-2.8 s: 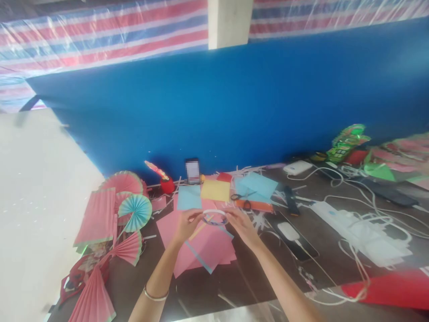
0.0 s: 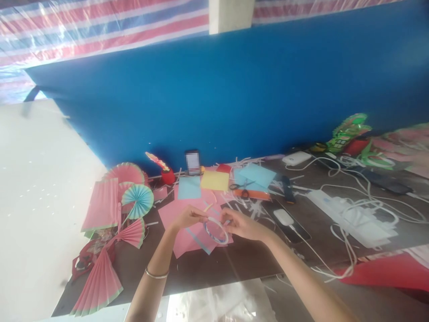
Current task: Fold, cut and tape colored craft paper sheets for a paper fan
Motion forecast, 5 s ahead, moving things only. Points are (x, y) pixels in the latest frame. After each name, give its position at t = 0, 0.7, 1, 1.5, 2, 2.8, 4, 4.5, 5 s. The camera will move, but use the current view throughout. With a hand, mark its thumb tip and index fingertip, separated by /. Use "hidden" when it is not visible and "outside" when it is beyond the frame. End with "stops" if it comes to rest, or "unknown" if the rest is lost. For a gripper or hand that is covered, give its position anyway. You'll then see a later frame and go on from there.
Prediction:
roll of double-sided tape: (216, 231) (216, 222) (217, 223) (235, 220) (242, 227) (232, 220) (216, 210) stops
narrow yellow paper strip: (208, 208) (208, 208) (208, 208) (208, 208) (212, 203) (216, 196) (208, 196) (206, 196) (204, 195)
left hand: (207, 220)/(210, 217) (207, 212)/(209, 212) (209, 212)/(210, 214) (203, 210)/(202, 211) (215, 204)/(212, 208) (213, 197)/(212, 194) (209, 196)/(209, 193) (207, 197)/(210, 194) (205, 193)/(203, 190)
right hand: (222, 226)/(222, 222) (225, 213)/(227, 211) (224, 214)/(220, 212) (239, 212)/(240, 211) (247, 219)/(248, 218) (228, 209)/(228, 211) (209, 193)/(207, 197) (209, 194)/(205, 197) (206, 194)/(204, 200)

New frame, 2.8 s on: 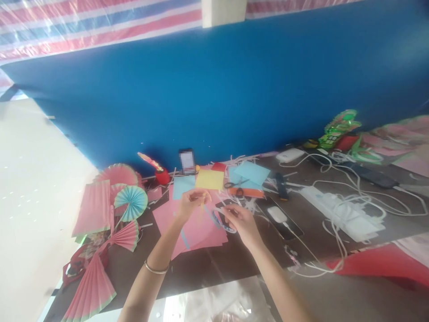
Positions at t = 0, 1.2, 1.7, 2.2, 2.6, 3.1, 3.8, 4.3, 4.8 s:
roll of double-sided tape: (226, 219) (210, 210) (209, 211) (209, 209) (208, 206) (209, 204) (209, 205) (209, 207) (206, 209)
narrow yellow paper strip: (204, 199) (199, 197) (197, 198) (195, 197) (192, 192) (188, 189) (187, 187) (192, 194) (189, 194)
left hand: (207, 197)/(207, 193) (202, 196)/(202, 193) (201, 197)/(204, 194) (199, 193)/(197, 190) (190, 183)/(187, 180) (183, 177)/(180, 175) (182, 177)/(180, 176) (194, 186)/(197, 188) (188, 185)/(196, 187)
right hand: (222, 208)/(222, 210) (203, 193)/(201, 197) (202, 194)/(199, 197) (200, 195)/(198, 200) (201, 197)/(199, 186) (204, 196)/(195, 192) stops

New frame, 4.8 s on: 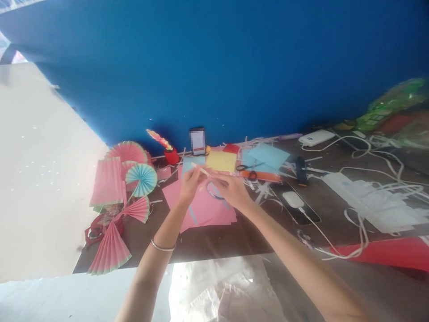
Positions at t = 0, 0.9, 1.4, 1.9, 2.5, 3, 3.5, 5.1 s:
roll of double-sided tape: (217, 190) (214, 187) (208, 173) (207, 168) (207, 165) (208, 165) (209, 164) hidden
narrow yellow paper strip: (203, 172) (198, 183) (192, 177) (191, 177) (190, 177) (191, 176) (191, 176) (185, 182)
left hand: (200, 165)/(207, 168) (200, 178)/(204, 185) (193, 175)/(195, 185) (191, 174)/(198, 181) (190, 173)/(199, 178) (190, 173)/(199, 178) (190, 174)/(199, 179) (191, 175)/(196, 175)
right hand: (214, 179)/(206, 175) (206, 176)/(204, 177) (197, 167)/(198, 171) (196, 165)/(197, 168) (196, 164)/(198, 167) stops

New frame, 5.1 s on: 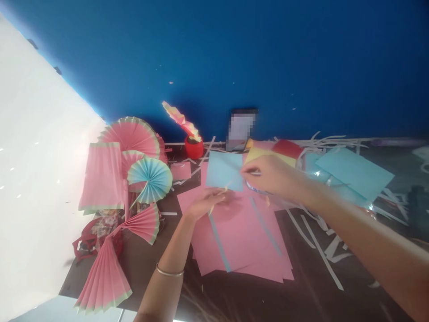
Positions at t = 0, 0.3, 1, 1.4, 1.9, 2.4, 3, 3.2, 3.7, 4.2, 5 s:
narrow yellow paper strip: (216, 202) (211, 205) (204, 199) (205, 198) (204, 198) (203, 197) (206, 185) (211, 187) stops
left hand: (228, 194)/(234, 192) (223, 189)/(228, 194) (206, 178)/(210, 183) (202, 174)/(209, 179) (205, 177)/(212, 178) (197, 174)/(205, 171) (210, 180)/(215, 191) (215, 183)/(222, 189) (215, 184)/(224, 189) (216, 184)/(223, 188) (216, 185)/(224, 192)

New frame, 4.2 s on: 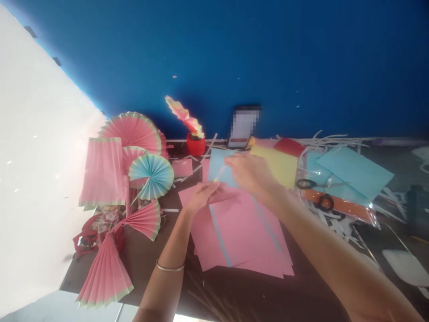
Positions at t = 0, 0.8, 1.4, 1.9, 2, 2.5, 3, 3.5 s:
narrow yellow paper strip: (215, 182) (216, 182) (207, 195) (202, 193) (201, 193) (199, 193) (196, 192) (195, 192)
left hand: (219, 181)/(226, 185) (219, 182)/(227, 189) (215, 179)/(220, 179) (208, 174)/(212, 184) (208, 173)/(211, 184) (204, 173)/(207, 180) (195, 171)/(200, 175) (193, 171)/(198, 175)
right hand: (234, 164)/(229, 169) (242, 156)/(235, 162) (241, 169)/(233, 171) (243, 175)/(229, 168) (244, 176)/(230, 169) (236, 181)/(223, 174) (231, 189)/(216, 182) (228, 193)/(214, 185)

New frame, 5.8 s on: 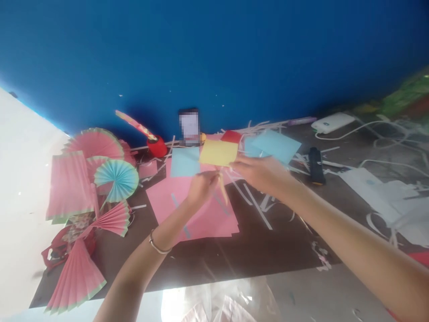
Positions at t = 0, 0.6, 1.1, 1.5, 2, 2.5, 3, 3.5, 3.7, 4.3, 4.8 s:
roll of double-sided tape: hidden (214, 185) (207, 193) stops
narrow yellow paper strip: (223, 187) (189, 197) (178, 195) (178, 194) (176, 195) (176, 194) (176, 195) (176, 196) stops
left hand: (218, 176)/(224, 178) (171, 193)/(180, 190) (169, 192)/(174, 189) (168, 192)/(174, 189) (168, 192)/(174, 189) (168, 192)/(173, 189) (169, 192)/(172, 190) (169, 194)/(173, 190) (169, 194)/(173, 190) (166, 198)/(175, 190) (169, 201)/(175, 192)
right hand: (248, 167)/(233, 166) (197, 191)/(186, 190) (194, 198)/(186, 196) (195, 198)/(184, 196) (195, 200)/(183, 198) stops

